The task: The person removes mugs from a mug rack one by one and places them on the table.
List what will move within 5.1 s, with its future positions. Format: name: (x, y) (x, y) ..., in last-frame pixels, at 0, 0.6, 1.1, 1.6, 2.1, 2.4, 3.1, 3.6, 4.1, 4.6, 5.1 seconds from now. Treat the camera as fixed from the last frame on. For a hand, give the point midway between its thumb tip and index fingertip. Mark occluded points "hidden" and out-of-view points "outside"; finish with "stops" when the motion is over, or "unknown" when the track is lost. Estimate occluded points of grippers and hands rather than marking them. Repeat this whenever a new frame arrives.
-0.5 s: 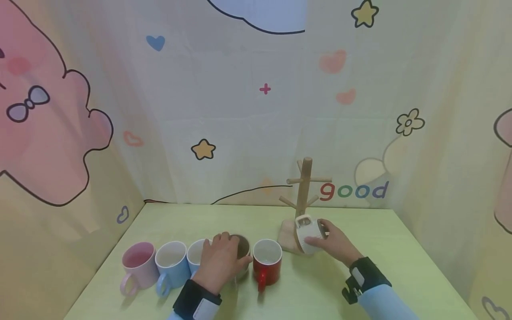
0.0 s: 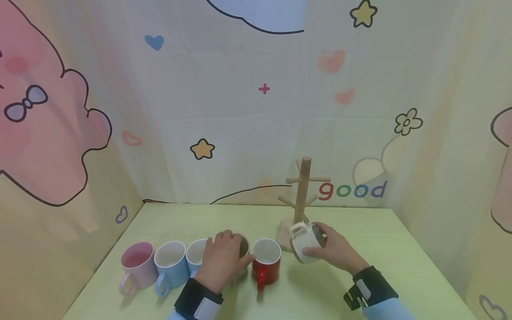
white mug: (307, 244) (306, 259) (302, 269) (300, 278) (299, 282) (299, 283) (301, 277) (304, 271) (307, 268) (307, 264) (301, 266)
left hand: (252, 245) (259, 248) (275, 252) (285, 276) (288, 281) (288, 283) (290, 280) (295, 279) (303, 277) stops
right hand: (308, 232) (305, 245) (300, 257) (296, 268) (295, 273) (296, 273) (299, 268) (331, 270) (331, 277) stops

